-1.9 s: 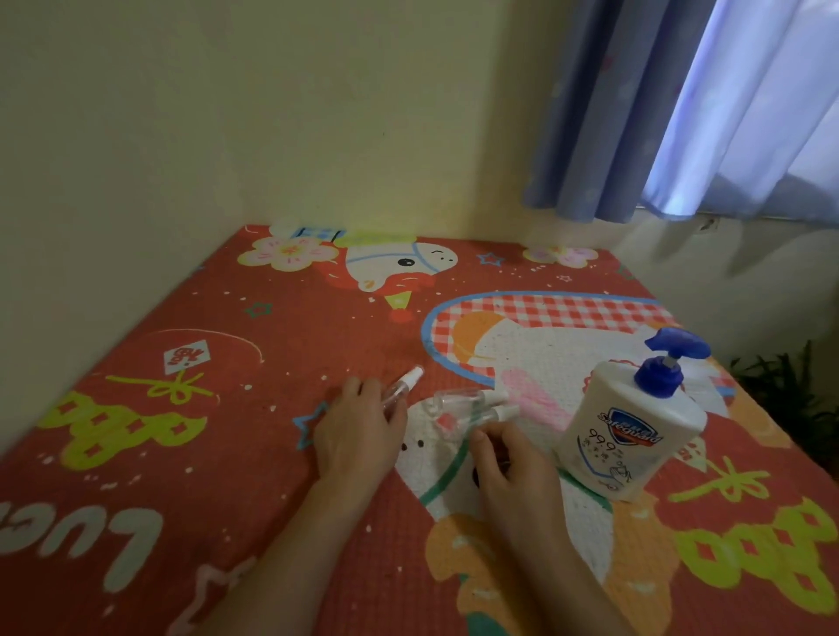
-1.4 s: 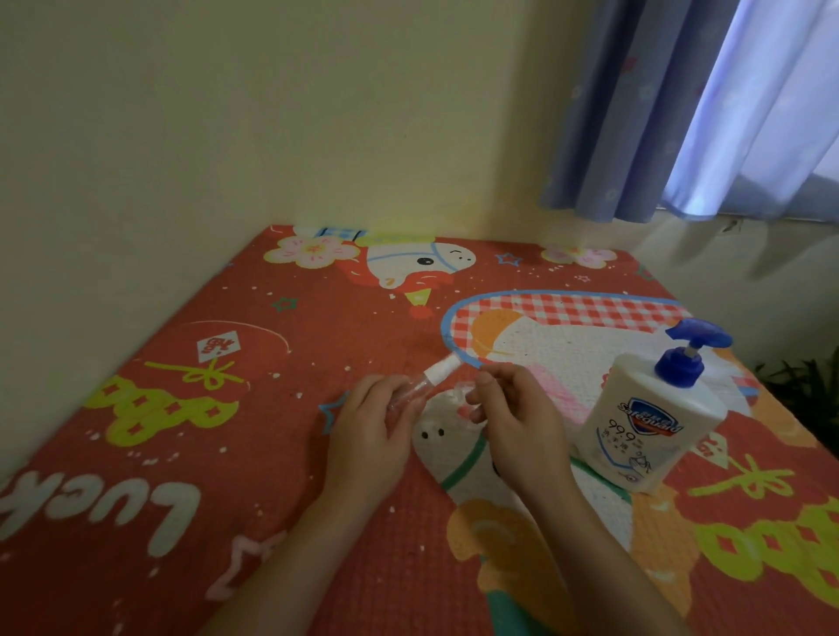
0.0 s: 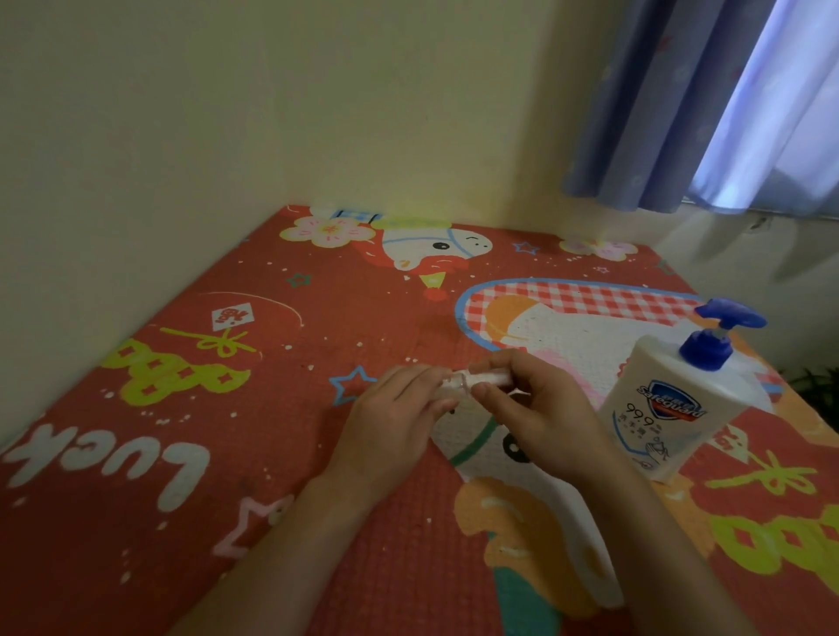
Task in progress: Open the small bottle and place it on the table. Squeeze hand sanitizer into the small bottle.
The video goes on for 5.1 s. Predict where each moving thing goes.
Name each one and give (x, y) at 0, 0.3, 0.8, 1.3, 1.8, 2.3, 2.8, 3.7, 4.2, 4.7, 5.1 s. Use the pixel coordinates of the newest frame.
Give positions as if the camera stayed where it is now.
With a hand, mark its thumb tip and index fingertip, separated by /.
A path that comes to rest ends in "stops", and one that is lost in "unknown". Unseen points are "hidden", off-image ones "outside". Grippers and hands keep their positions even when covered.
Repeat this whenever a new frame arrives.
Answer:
small clear bottle: (442, 387) (436, 385) (435, 383) (434, 384) (433, 384) (421, 373) (393, 358) (414, 359) (539, 368) (591, 362) (582, 359)
white spray cap with tube: (489, 379) (477, 378) (481, 374) (476, 375) (475, 378) (518, 365) (454, 388) (441, 417) (433, 415) stops
left hand: (446, 394)/(442, 369) (441, 390)/(437, 363) (437, 387)/(431, 361) (435, 389)/(429, 361) (434, 387)/(429, 361) (422, 382)/(420, 358) (408, 367)/(404, 341) (426, 367)/(419, 335) (556, 379)/(547, 344) (609, 375)/(600, 340) (600, 372)/(594, 339)
right hand: (477, 384)/(470, 377) (484, 346)/(467, 352) (465, 380)/(461, 366) (464, 358)/(464, 376) (465, 352)/(461, 384) (499, 366)/(488, 351) (446, 390)/(447, 373) (455, 405)/(446, 406) (625, 383)/(630, 395) (701, 343)/(760, 312) (686, 341)/(715, 295)

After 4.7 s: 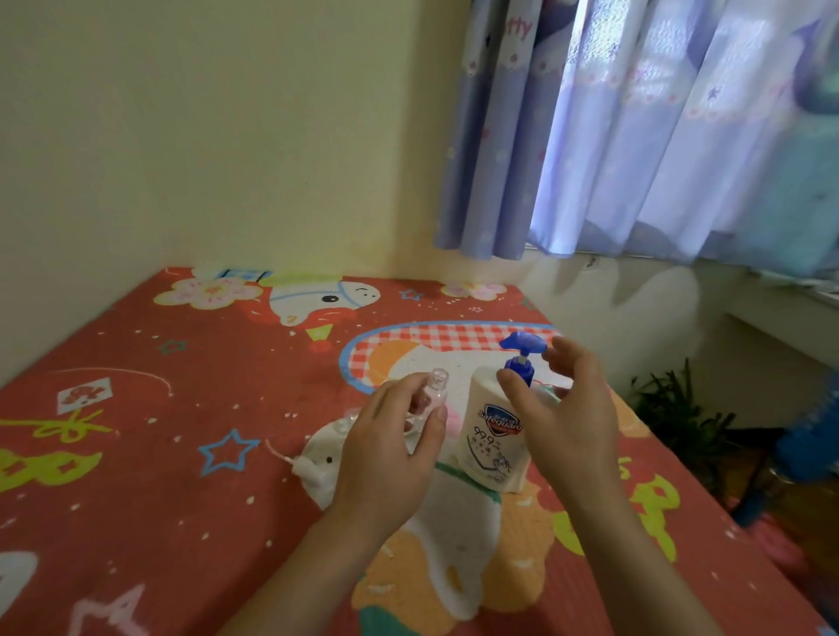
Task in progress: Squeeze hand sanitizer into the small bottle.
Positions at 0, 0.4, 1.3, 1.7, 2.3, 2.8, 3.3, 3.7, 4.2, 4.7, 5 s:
small clear bottle: (426, 396) (418, 394) (345, 401) (351, 402) (346, 402) (346, 394) (341, 398) (340, 405) (341, 399) stops
white sanitizer bottle with blue pump: (501, 425) (497, 426) (391, 450) stops
left hand: (440, 405)/(433, 376) (433, 403)/(428, 376) (356, 407)/(357, 371) (363, 403)/(366, 368) (350, 407)/(356, 371) (355, 403)/(352, 356) (350, 401)/(356, 371) (350, 405)/(358, 381) (350, 397)/(358, 375) stops
right hand: (506, 369)/(545, 340) (499, 368)/(516, 330) (383, 394)/(390, 347) (397, 356)/(380, 352) (390, 357)/(380, 354) (382, 351)/(375, 367) (376, 334)/(384, 379) (374, 346)/(381, 382) (378, 335)/(380, 379) (393, 330)/(378, 385) (387, 339)/(384, 392)

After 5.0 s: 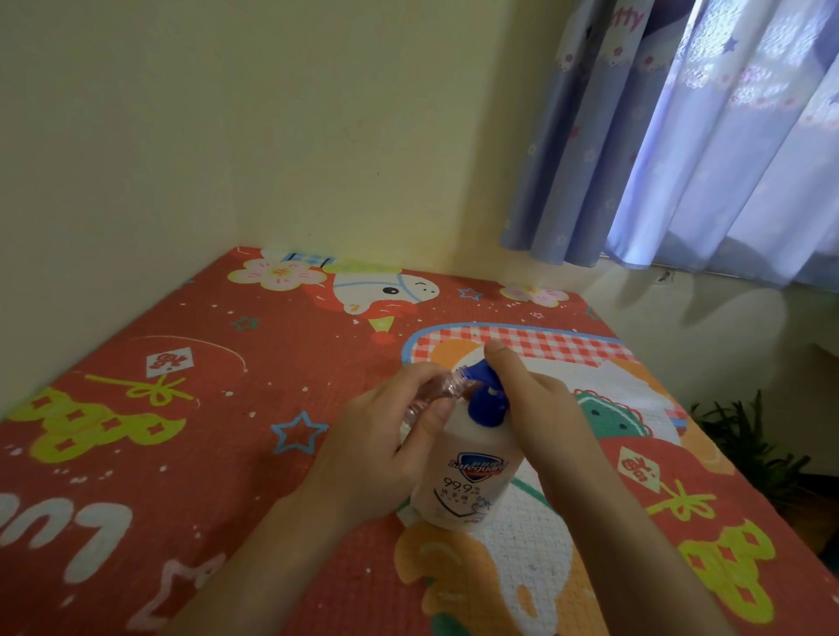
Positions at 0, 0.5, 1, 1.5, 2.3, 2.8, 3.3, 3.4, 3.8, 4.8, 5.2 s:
right hand: (486, 341)/(473, 396) (482, 345)/(478, 394) (491, 332)/(470, 387) (483, 338)/(457, 376) (481, 345)/(465, 397) (483, 337)/(452, 386) (484, 347)/(462, 394) stops

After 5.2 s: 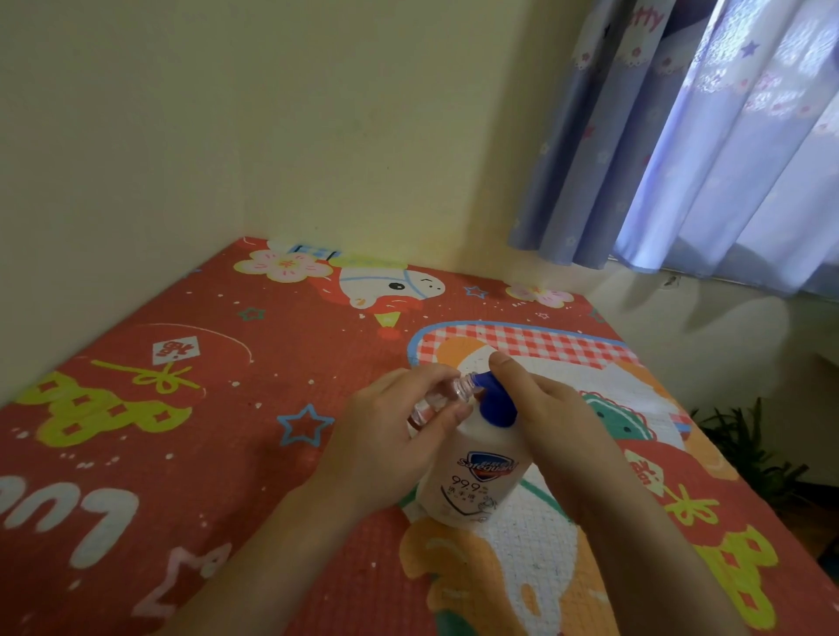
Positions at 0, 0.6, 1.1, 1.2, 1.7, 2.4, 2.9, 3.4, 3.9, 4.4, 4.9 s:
right hand: (496, 351)/(475, 397) (496, 336)/(463, 389) (489, 342)/(466, 391) (491, 346)/(470, 396) (496, 352)/(481, 399) (493, 341)/(462, 383) (491, 353)/(470, 391) (501, 348)/(470, 396) (502, 346)/(459, 375) (493, 353)/(463, 388) (494, 356)/(469, 396)

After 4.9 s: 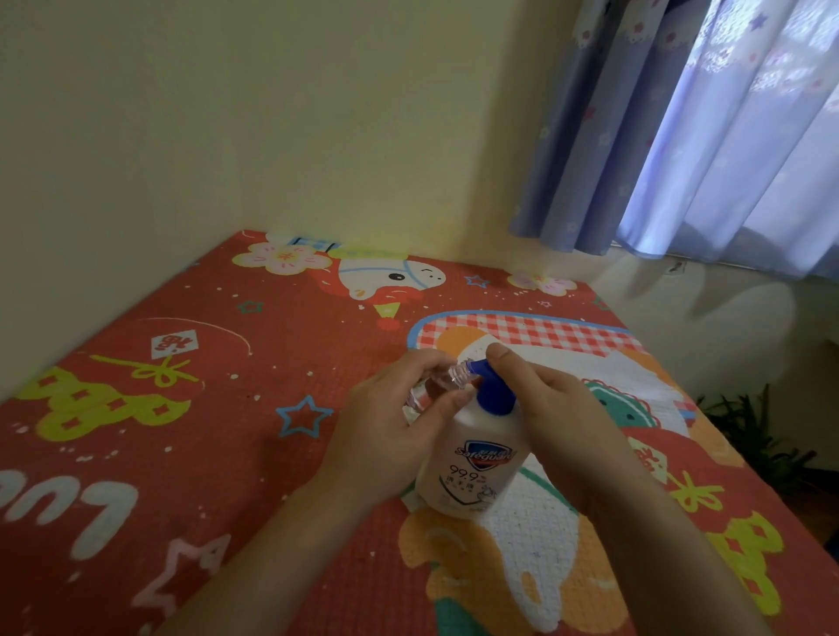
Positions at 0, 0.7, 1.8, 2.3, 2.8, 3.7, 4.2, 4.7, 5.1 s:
right hand: (490, 343)/(465, 384) (492, 330)/(458, 374) (493, 338)/(461, 383) (494, 333)/(457, 368) (489, 340)/(460, 369) (501, 327)/(457, 360) (495, 339)/(462, 372) (498, 330)/(457, 367) (517, 321)/(464, 369)

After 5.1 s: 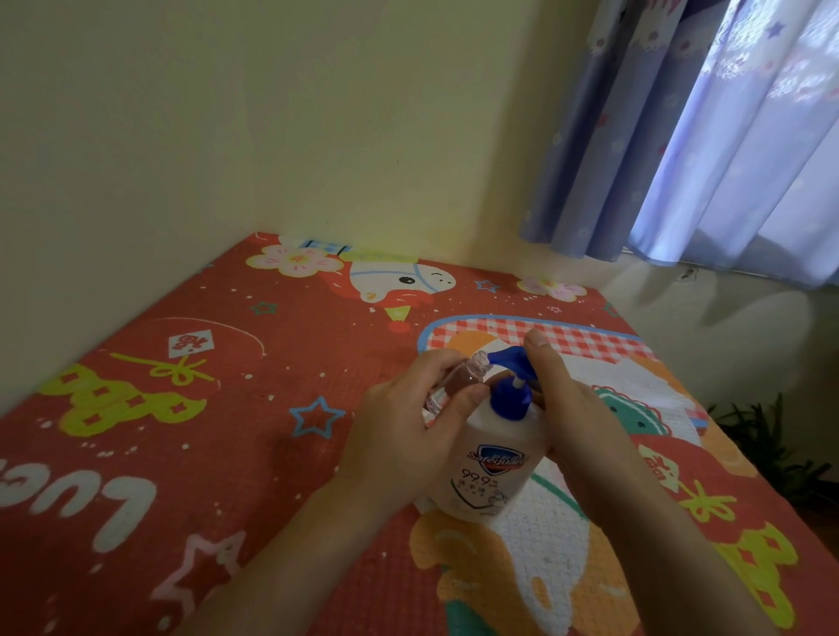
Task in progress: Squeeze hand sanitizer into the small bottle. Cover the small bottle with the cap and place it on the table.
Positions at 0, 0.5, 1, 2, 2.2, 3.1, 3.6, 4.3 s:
small clear bottle: (458, 380) (453, 382) (408, 372) (317, 386) (315, 387) (303, 390) (303, 396) (315, 407)
white spray cap with tube: hidden hidden hidden (374, 443) (376, 436) (381, 396) (375, 373) (369, 377)
left hand: (483, 382)/(477, 362) (473, 383)/(472, 364) (428, 368)/(427, 356) (337, 394)/(330, 372) (333, 395)/(327, 374) (324, 395)/(318, 376) (326, 397)/(319, 380) (341, 406)/(332, 380)
right hand: (531, 326)/(478, 373) (532, 328)/(501, 377) (496, 333)/(495, 322) (361, 444)/(361, 426) (372, 479)/(374, 458) (374, 400)/(377, 370) (366, 369)/(361, 353) (357, 388)/(368, 340)

